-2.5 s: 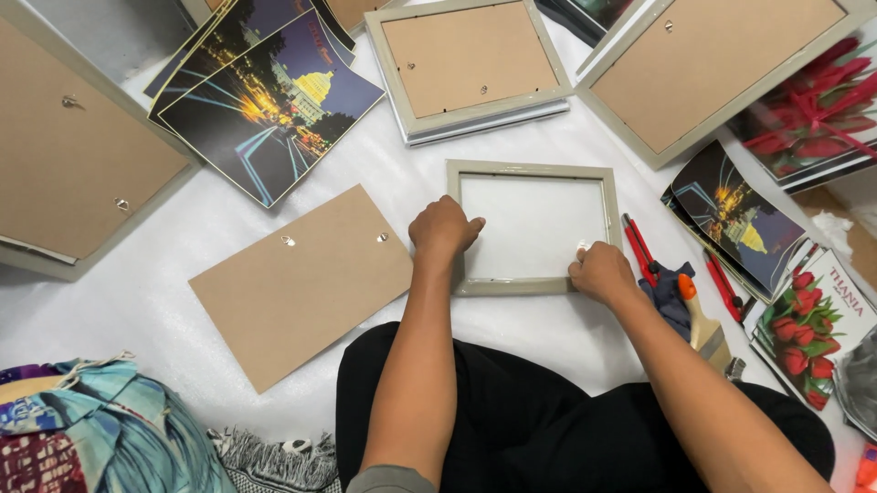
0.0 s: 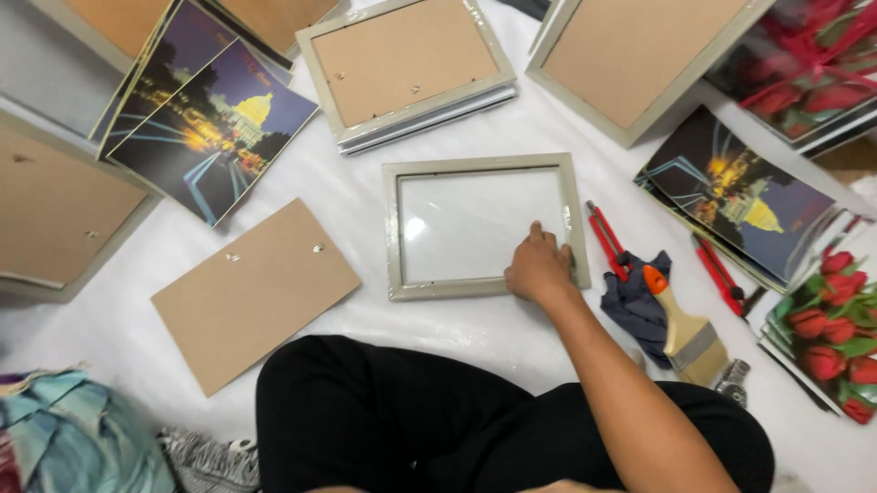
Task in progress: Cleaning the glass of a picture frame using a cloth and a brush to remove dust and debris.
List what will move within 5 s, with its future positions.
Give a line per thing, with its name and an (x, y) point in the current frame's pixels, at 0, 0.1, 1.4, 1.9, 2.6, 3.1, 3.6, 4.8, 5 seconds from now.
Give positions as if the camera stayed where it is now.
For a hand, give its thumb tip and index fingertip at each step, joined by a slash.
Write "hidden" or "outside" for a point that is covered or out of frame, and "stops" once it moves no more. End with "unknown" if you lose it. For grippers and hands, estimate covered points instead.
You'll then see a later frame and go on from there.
small white tissue wad: hidden hidden (510, 215) (540, 199) (547, 176) (405, 187) (543, 190) (413, 241) (410, 205)
left hand: outside/(829, 492) outside/(824, 480) (399, 238)/(383, 227) (402, 239)/(386, 226) (405, 240)/(385, 227) (407, 242)/(384, 228) (412, 241)/(389, 228) (399, 235)/(388, 228) (397, 241)/(386, 228)
right hand: (518, 275)/(537, 245) (522, 273)/(538, 252) (503, 263)/(512, 219) (544, 208)/(544, 194) (542, 184)/(549, 184) (410, 197)/(413, 199) (541, 198)/(544, 198) (420, 274)/(410, 244) (418, 234)/(407, 207)

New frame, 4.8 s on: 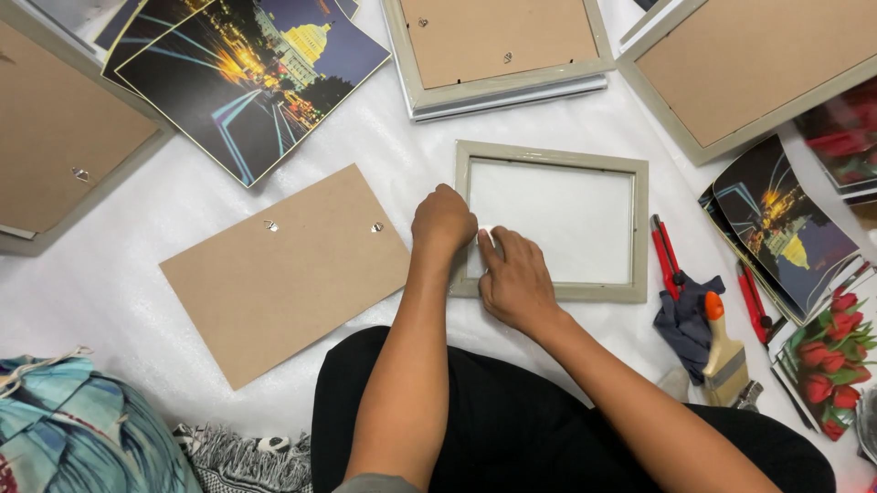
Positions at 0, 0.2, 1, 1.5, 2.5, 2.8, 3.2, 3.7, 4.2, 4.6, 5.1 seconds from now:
small white tissue wad: (485, 231) (482, 187) (592, 257) (593, 247) (592, 247) (588, 244) (589, 241) (589, 240) (576, 260) (599, 265) (561, 266)
left hand: (465, 220)/(447, 208) (462, 227)/(446, 207) (467, 229)/(446, 204) (480, 193)/(457, 205) (477, 193)/(456, 201) (479, 191)/(452, 188) (484, 186)/(448, 175) (483, 186)/(445, 174) (476, 186)/(439, 176) (483, 222)/(451, 209) (480, 231)/(449, 219)
right hand: (490, 270)/(480, 233) (487, 223)/(476, 188) (606, 306)/(590, 260) (593, 293)/(592, 250) (591, 298)/(591, 255) (588, 297)/(587, 252) (587, 298)/(589, 249) (588, 297)/(590, 247) (575, 308)/(576, 266) (585, 306)/(600, 273) (565, 321)/(558, 272)

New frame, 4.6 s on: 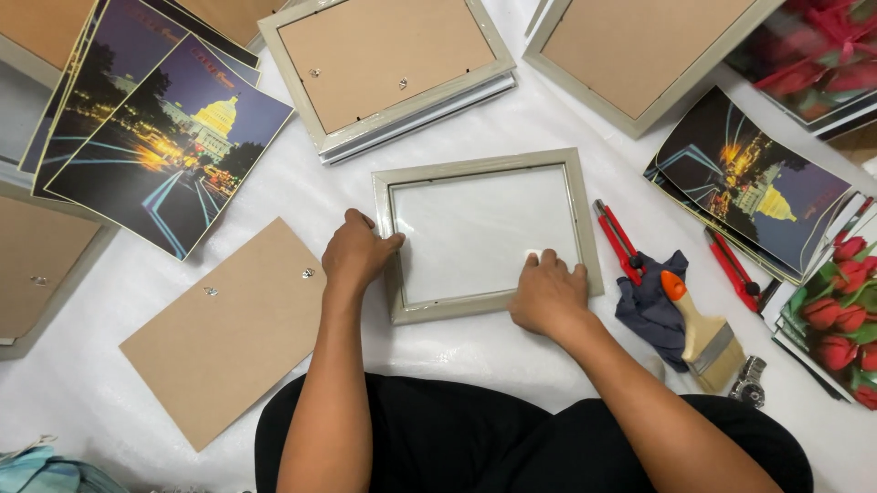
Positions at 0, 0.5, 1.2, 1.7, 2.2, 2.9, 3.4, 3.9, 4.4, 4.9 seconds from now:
small white tissue wad: (532, 255) (481, 264) (485, 254) (501, 254) (537, 246) (488, 260) (465, 278) (428, 240) (399, 210) (410, 302)
right hand: (523, 298)/(538, 261) (492, 318)/(483, 270) (492, 312)/(484, 262) (500, 302)/(504, 261) (516, 292)/(535, 252) (483, 306)/(491, 267) (478, 284)/(472, 262) (439, 241)/(432, 240) (410, 209)/(404, 209) (416, 308)/(415, 304)

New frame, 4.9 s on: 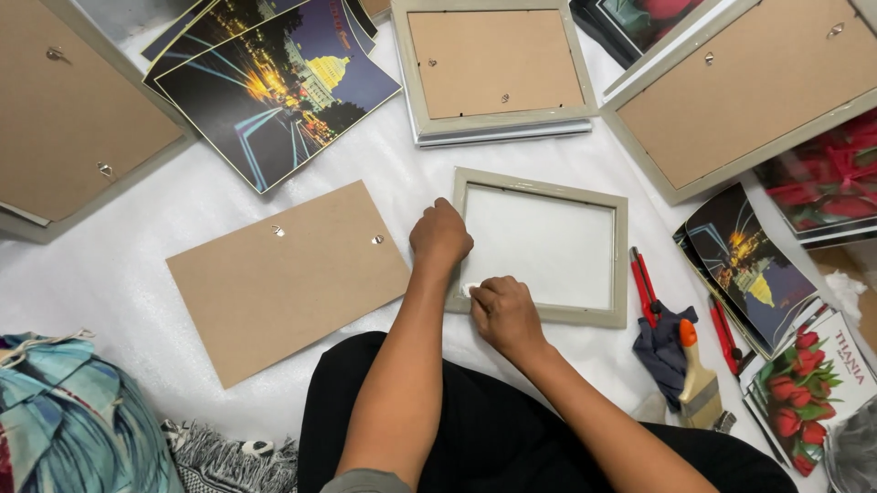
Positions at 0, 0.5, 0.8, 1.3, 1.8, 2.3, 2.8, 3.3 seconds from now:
small white tissue wad: (469, 290) (472, 204) (467, 197) (475, 282) (508, 208) (490, 261) (555, 274) (613, 273)
left hand: (457, 237)/(443, 219) (460, 240)/(444, 220) (456, 238)/(442, 219) (462, 237)/(440, 218) (471, 238)/(444, 219) stops
right hand: (475, 297)/(471, 294) (480, 206)/(478, 205) (475, 201)/(475, 202) (482, 288)/(479, 288) (520, 216)/(520, 214) (503, 268)/(503, 274) (559, 286)/(560, 287) (625, 285)/(623, 281)

